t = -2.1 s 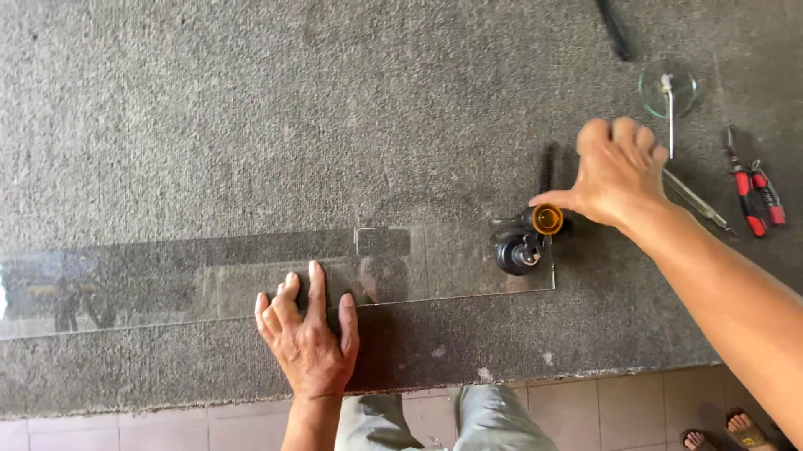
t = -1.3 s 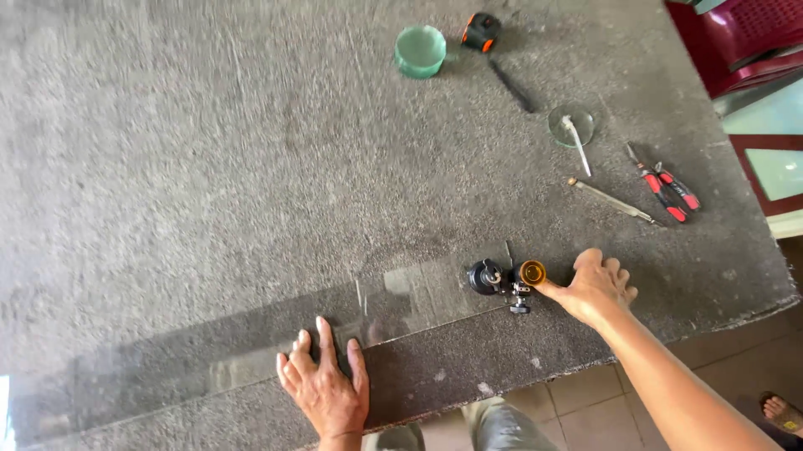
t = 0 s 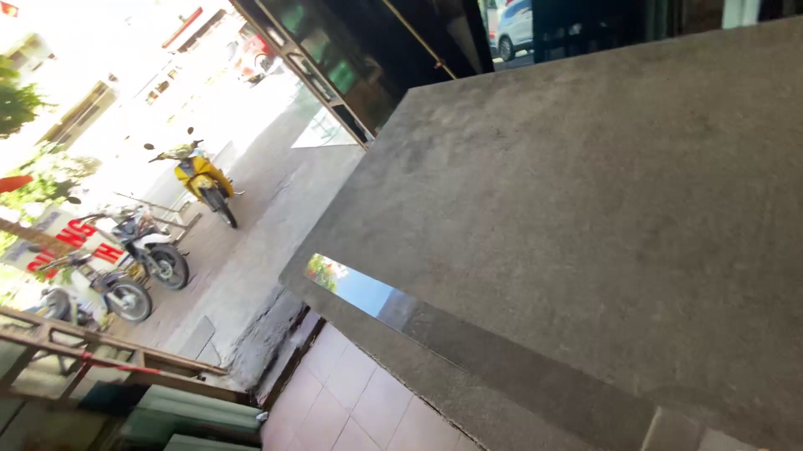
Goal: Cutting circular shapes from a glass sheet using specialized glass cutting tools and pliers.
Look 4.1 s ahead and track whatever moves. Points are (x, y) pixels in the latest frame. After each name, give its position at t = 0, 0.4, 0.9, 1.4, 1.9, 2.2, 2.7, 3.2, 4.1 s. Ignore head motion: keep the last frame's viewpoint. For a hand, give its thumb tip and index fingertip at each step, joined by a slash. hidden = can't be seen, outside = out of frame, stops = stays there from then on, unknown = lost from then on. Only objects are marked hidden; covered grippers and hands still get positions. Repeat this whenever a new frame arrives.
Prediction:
black circle cutter with orange knob: hidden (643, 432) (573, 272) (611, 269) stops
pen-style glass cutter: outside outside outside outside outside outside (680, 449) (678, 450) (681, 395)
left hand: outside/(579, 445) (627, 442)/(625, 417) (575, 277)/(545, 261) (526, 319)/(493, 289) stops
right hand: (714, 447)/(712, 431) outside outside outside outside outside (665, 450)/outside (664, 448)/outside (667, 392)/(676, 402)

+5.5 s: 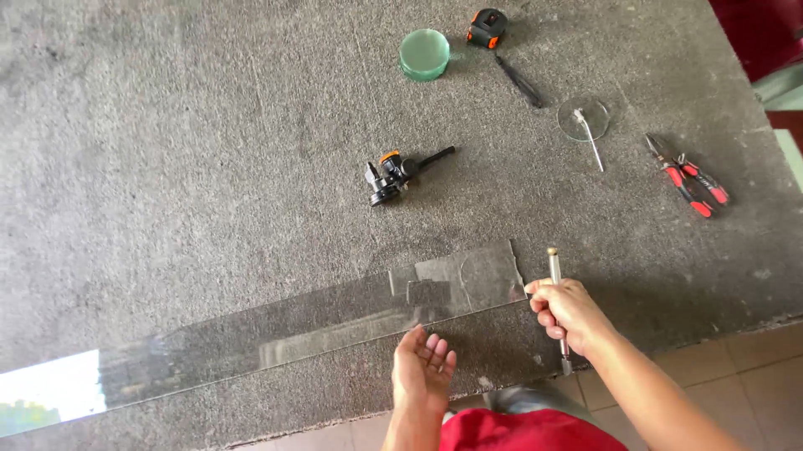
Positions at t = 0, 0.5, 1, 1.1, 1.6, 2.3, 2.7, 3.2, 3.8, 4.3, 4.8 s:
long glass strip: (270, 336) (271, 349) (264, 331) (260, 332) (295, 337) (347, 324) (282, 353) (569, 306) stops
pen-style glass cutter: (560, 309) (567, 319) (576, 305) (591, 315) (529, 344) (529, 319) (555, 329) (581, 323) (621, 223) stops
red-handled pliers: (685, 177) (685, 177) (685, 177) (685, 177) (685, 177) (685, 177) (685, 177) (685, 177) (655, 181) (725, 270) (598, 447)
clear cut glass disc: hidden hidden hidden hidden hidden (504, 273) (531, 280) (526, 302) (532, 310) (541, 322) (560, 329)
left hand: (414, 328)/(424, 330) (409, 321)/(428, 338) (397, 298)/(409, 312) (400, 291)/(410, 301) (409, 307)/(429, 308) (414, 309)/(434, 312) (410, 319)/(430, 320) (491, 314)/(494, 315) (524, 316)/(521, 317) (531, 325)/(526, 320) (548, 335)/(517, 302)
right hand: (536, 292)/(528, 292) (541, 292)/(534, 295) (547, 278)/(535, 283) (569, 274)/(555, 288) (514, 326)/(507, 331) (507, 307)/(506, 326) (525, 304)/(544, 333) (559, 339)/(569, 341) (657, 217)/(683, 198) (707, 302)/(701, 300) outside

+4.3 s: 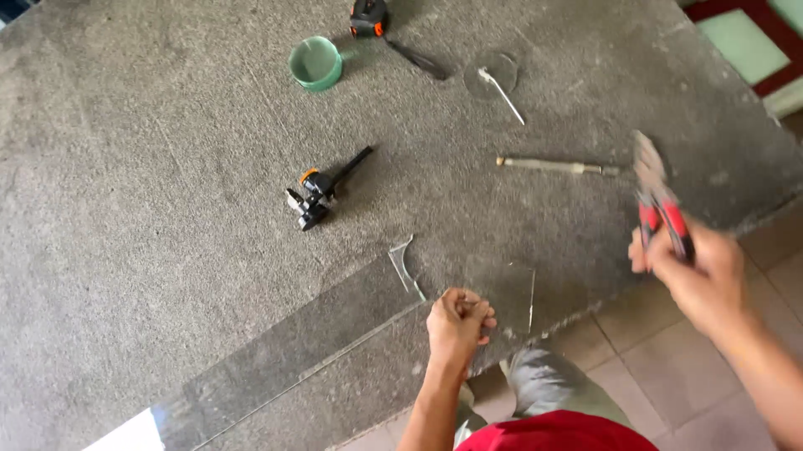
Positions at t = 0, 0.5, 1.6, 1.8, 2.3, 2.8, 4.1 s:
red-handled pliers: (659, 207) (602, 407) (607, 388) (610, 388) (605, 397) (598, 377) (599, 393)
clear cut glass disc: (494, 298) (518, 298) (526, 305) (534, 304) (513, 303) (517, 313) (520, 315)
left hand: (485, 304)/(479, 300) (507, 308)/(467, 284) (527, 318)/(484, 289) (527, 313)/(493, 286) (510, 306)/(486, 293) (509, 309)/(473, 268) (521, 312)/(515, 268)
right hand: (650, 243)/(644, 242) (585, 433)/(570, 417) (570, 404)/(574, 405) (571, 402)/(575, 405) (584, 428)/(570, 412) (584, 411)/(583, 410) (589, 426)/(575, 413)

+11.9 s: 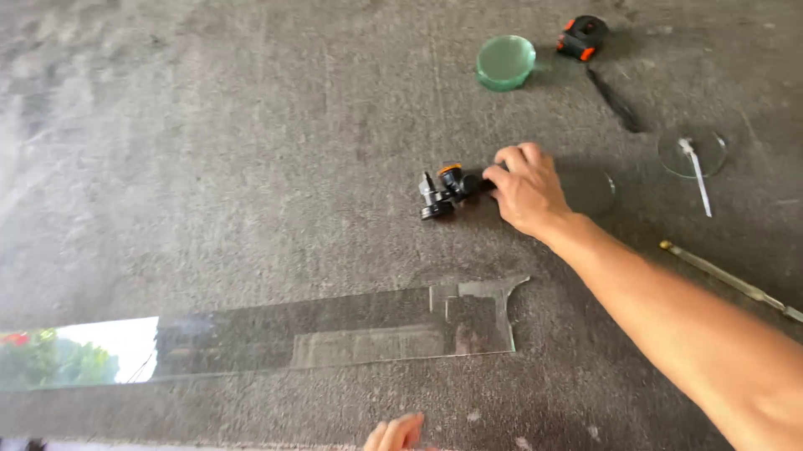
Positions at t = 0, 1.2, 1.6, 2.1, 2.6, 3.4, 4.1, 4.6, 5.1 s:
black circle cutter with orange knob: (457, 190) (502, 346) (495, 357) (493, 383) (491, 404) (511, 347) (512, 355) (497, 383) (495, 373)
left hand: (430, 430)/(416, 404) (474, 351)/(475, 305) (471, 369)/(455, 313) unknown
right hand: (496, 194)/(489, 178) (545, 362)/(551, 346) (568, 352)/(571, 340) unknown

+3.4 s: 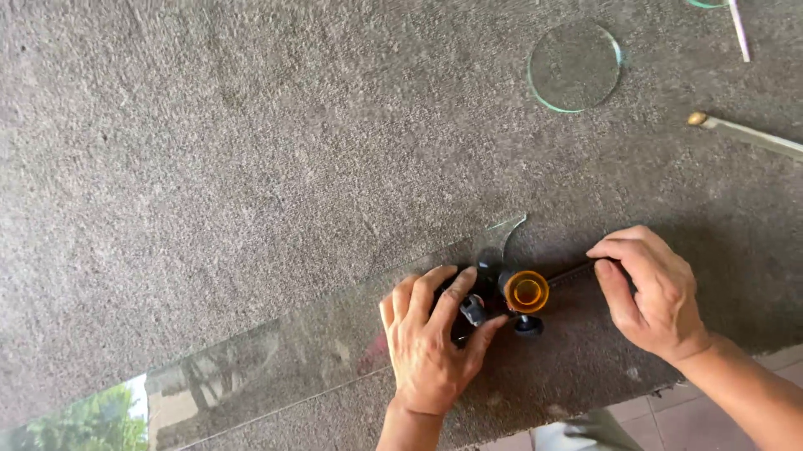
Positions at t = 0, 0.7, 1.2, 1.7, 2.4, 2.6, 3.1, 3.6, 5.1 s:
black circle cutter with orange knob: (517, 297) (520, 307) (504, 329) (500, 317) (522, 280) (488, 286) (484, 288) (482, 281) (542, 275)
white oil swab stick: (739, 28) (739, 28) (739, 28) (739, 28) (739, 28) (739, 28) (739, 28) (739, 28) (557, 239)
left hand: (501, 320)/(471, 269) (503, 328)/(453, 272) unknown
right hand: (600, 258)/(598, 252) (607, 267)/(607, 258) (599, 295)/(610, 282) (599, 289)/(611, 277) (579, 285)/(590, 264) (480, 318)/(485, 289) (459, 281)/(473, 271) (452, 243)/(473, 240) (595, 230)/(598, 217)

